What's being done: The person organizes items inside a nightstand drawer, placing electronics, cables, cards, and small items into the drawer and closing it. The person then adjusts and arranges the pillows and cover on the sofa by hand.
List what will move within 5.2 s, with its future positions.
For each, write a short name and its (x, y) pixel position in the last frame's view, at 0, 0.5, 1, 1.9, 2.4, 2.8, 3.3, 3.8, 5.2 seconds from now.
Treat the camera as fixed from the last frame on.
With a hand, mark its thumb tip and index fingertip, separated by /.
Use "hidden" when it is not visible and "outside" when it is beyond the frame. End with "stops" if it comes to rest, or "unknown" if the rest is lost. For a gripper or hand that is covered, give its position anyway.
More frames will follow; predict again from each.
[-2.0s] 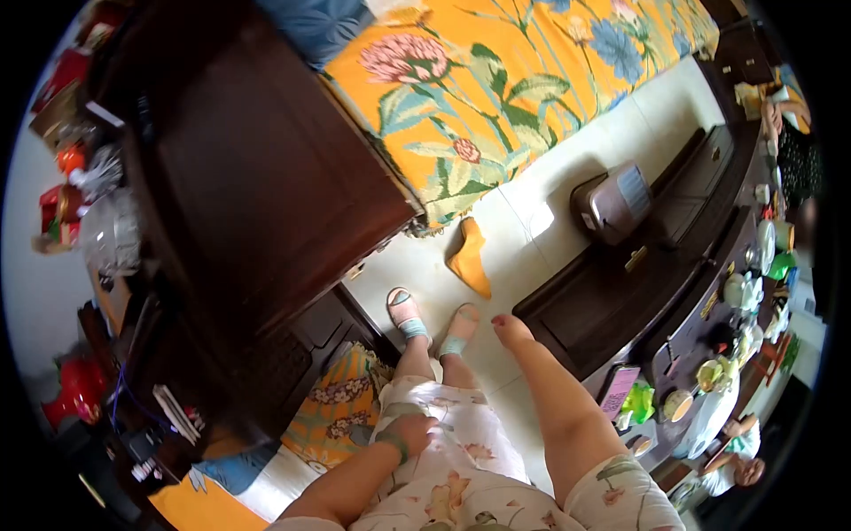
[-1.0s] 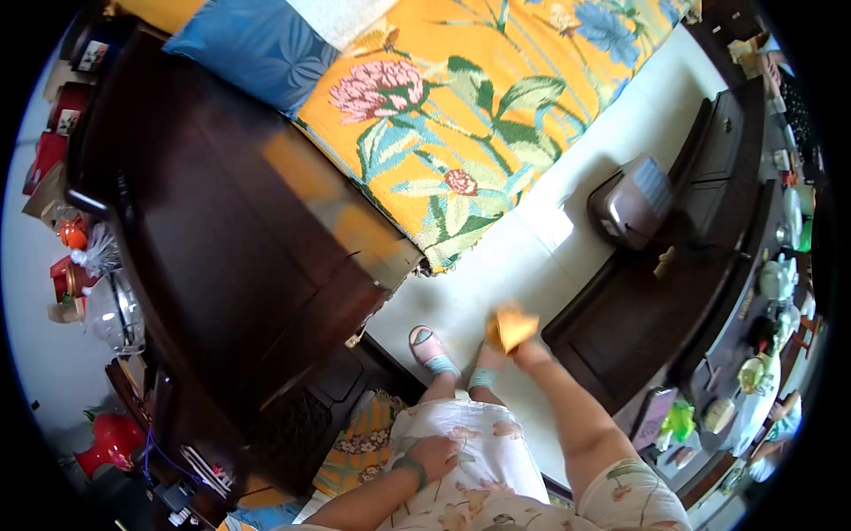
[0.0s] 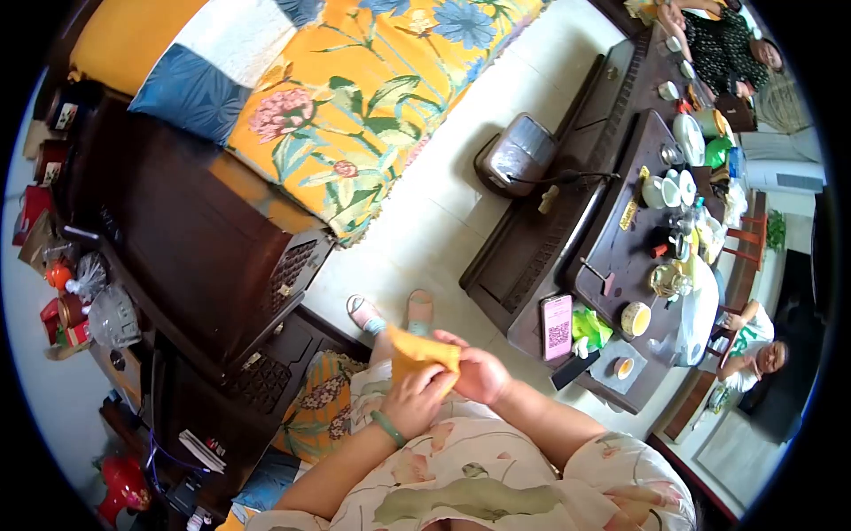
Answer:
yellow cloth: (423, 356) (365, 361) (304, 445) (145, 347) (141, 310) (178, 299) stops
left hand: (441, 396)/(451, 378) (390, 384)/(390, 369) (269, 477)/(265, 437) (141, 396)/(143, 414) (157, 340)/(159, 342) (201, 301)/(209, 301) (359, 275)/(361, 266) (144, 424)/(160, 412) (312, 419)/(323, 403)
right hand: (458, 351)/(436, 334) (406, 380)/(382, 369) (328, 410)/(313, 395) (226, 301)/(216, 306) (384, 265)/(384, 259) (451, 183)/(441, 185) (499, 151)/(469, 147) (534, 108)/(510, 103) (305, 203)/(324, 203)

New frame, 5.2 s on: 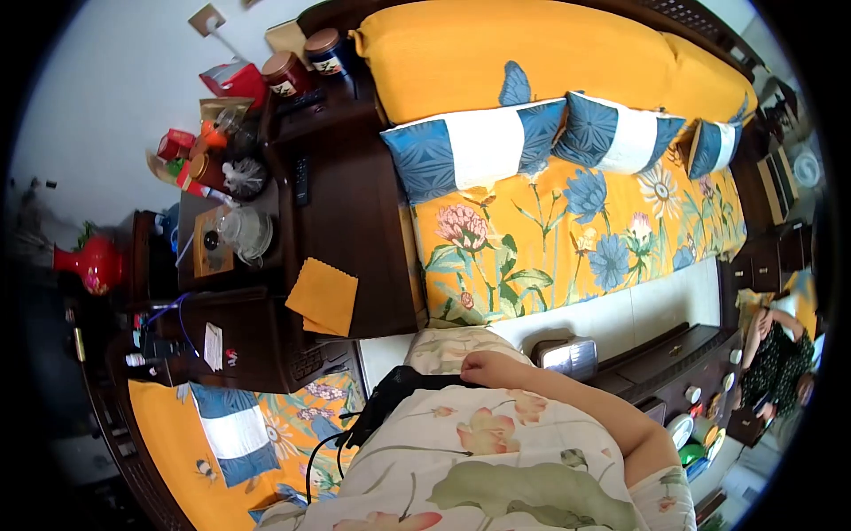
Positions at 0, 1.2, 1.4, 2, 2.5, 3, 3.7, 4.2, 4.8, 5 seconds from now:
blue and white pillow: (629, 141) (629, 141) (629, 141) (629, 141) (629, 141) (629, 141) (629, 141) (629, 141) (654, 162) (667, 166)
left hand: (381, 434)/(384, 428) (399, 382)/(402, 384) (406, 335)/(406, 335) (436, 144)/(424, 115) (441, 147)/(433, 139) (439, 134)/(427, 125) (478, 281)/(475, 272) (582, 136)/(563, 127) (604, 185)/(598, 169) (635, 180)/(626, 171)
right hand: (460, 377)/(464, 375) (556, 423)/(553, 425) (591, 383)/(590, 382) (562, 133)/(569, 128) (557, 126)/(555, 127) (553, 127)/(555, 128) (613, 344)/(612, 342) (663, 188)/(668, 181) (691, 161)/(690, 159) (701, 167)/(701, 166)

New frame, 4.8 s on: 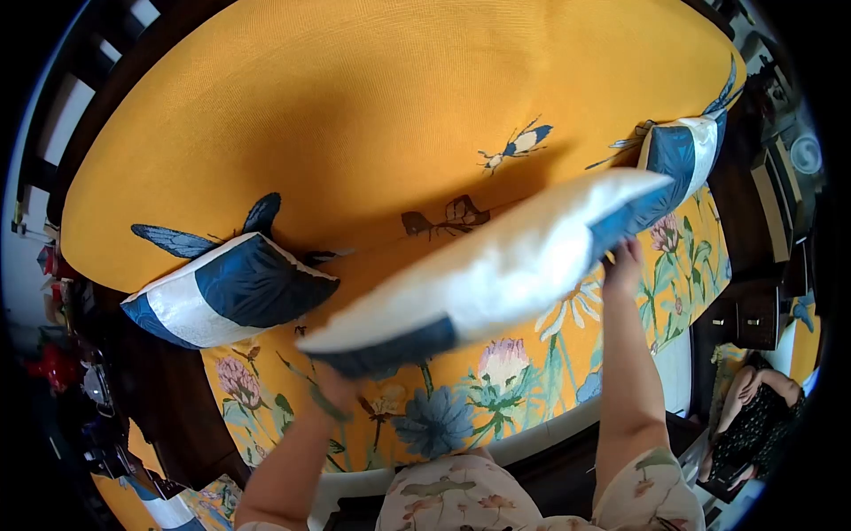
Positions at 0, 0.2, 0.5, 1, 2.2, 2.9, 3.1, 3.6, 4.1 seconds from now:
blue and white pillow: (505, 276) (527, 295) (467, 210) (467, 208) (429, 226) stops
blue and white pillow: (695, 150) (695, 150) (695, 150) (695, 150) (695, 150) (686, 157) (697, 180) (627, 305) (624, 313)
left hand: (370, 352)/(357, 323) (398, 372)/(384, 348) (346, 265)/(330, 252) (402, 275)/(419, 249) (449, 452)/(442, 441) (672, 169)/(643, 155) (703, 214)/(690, 202) (580, 297)/(567, 285) (595, 197)/(585, 180)
right hand: (619, 238)/(619, 233) (642, 251)/(642, 250) (581, 174)/(586, 170) (496, 224)/(535, 199) (631, 433)/(627, 432) (673, 426)/(669, 424) (684, 418)/(681, 414) (709, 313)/(707, 311) (628, 185)/(626, 171)

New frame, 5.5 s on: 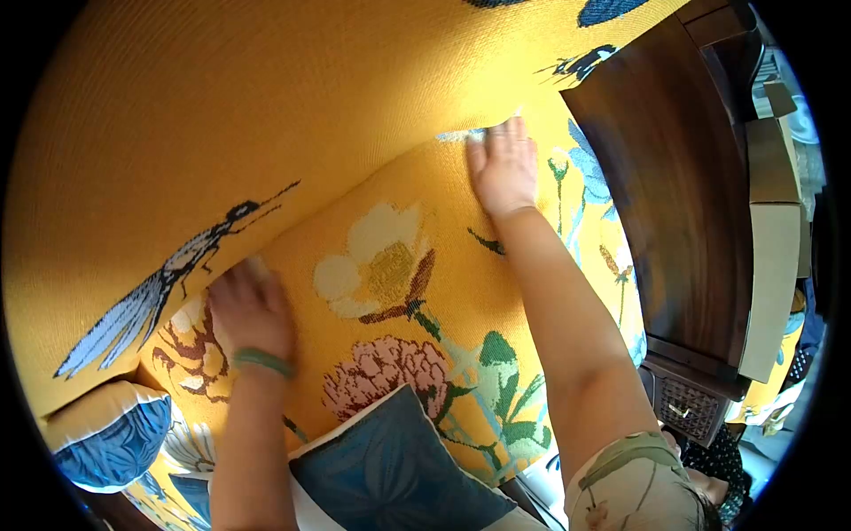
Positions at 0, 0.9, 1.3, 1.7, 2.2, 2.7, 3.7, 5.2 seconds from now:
blue and white pillow: (372, 491) (372, 491) (372, 491) (372, 491) (322, 490) (336, 503) (214, 410) (214, 410)
left hand: (267, 274)/(231, 253) (290, 251)/(259, 235) (292, 269)/(259, 238) (193, 448)/(180, 431) (211, 508)/(211, 505) outside/(188, 507) unknown
right hand: (467, 140)/(487, 118) (522, 93)/(540, 81) (482, 267)/(502, 228) (511, 415)/(529, 377) (415, 465)/(446, 424) (589, 472)/(599, 415) unknown

